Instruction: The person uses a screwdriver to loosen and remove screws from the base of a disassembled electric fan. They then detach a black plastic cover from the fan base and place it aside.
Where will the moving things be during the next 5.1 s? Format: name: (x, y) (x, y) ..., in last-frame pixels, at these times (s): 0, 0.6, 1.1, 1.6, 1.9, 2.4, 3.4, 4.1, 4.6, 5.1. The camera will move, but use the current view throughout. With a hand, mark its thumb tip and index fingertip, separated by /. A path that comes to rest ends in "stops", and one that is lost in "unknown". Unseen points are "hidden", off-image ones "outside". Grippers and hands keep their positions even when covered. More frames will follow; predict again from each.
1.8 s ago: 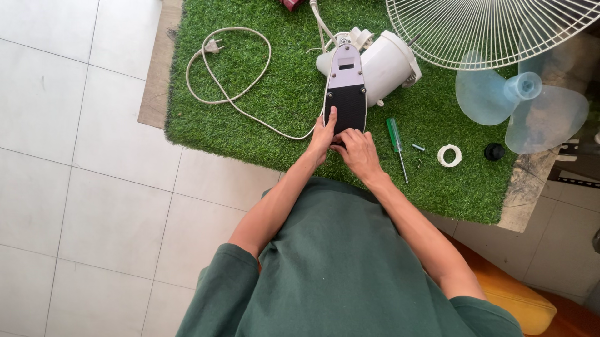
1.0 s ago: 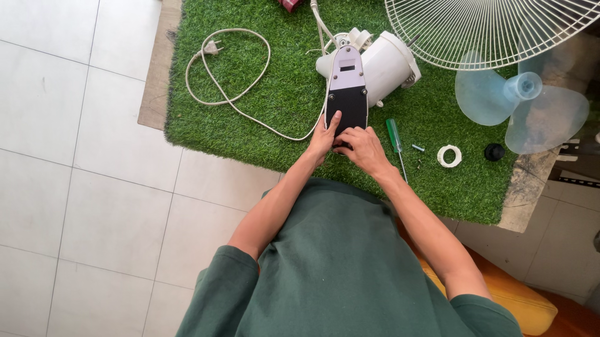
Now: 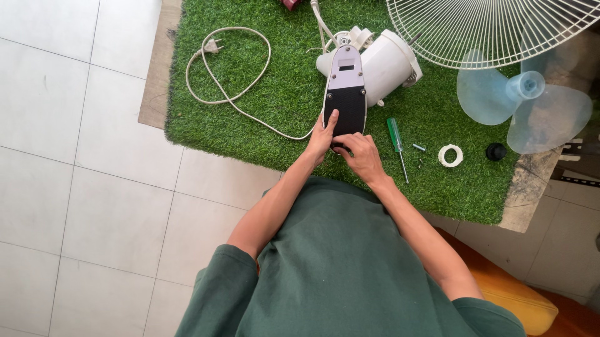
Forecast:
small metal screw: hidden hidden hidden hidden (349, 138) (369, 149) hidden hidden hidden hidden
right hand: (335, 149)/(334, 141) (335, 150)/(335, 140) (333, 150)/(336, 141) (334, 152)/(335, 144) (349, 143)/(354, 131) (368, 152)/(373, 147) (340, 110)/(346, 101) (326, 105)/(330, 97) stops

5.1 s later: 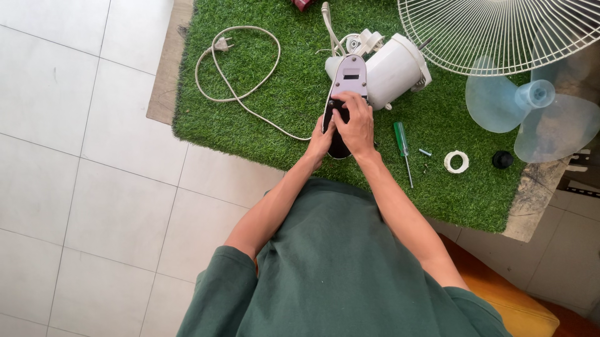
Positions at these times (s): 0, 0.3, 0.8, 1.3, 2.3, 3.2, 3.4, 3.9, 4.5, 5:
small metal screw: (331, 102) (332, 102) (332, 103) (331, 104) (341, 106) (363, 148) hidden hidden hidden hidden
right hand: (332, 112)/(335, 99) (327, 110)/(338, 101) (326, 112)/(336, 99) (330, 111)/(333, 102) (337, 112)/(341, 103) (361, 152)/(365, 145) (359, 153)/(365, 146) (361, 114)/(371, 106) (360, 108)/(365, 99) (357, 106)/(364, 101)

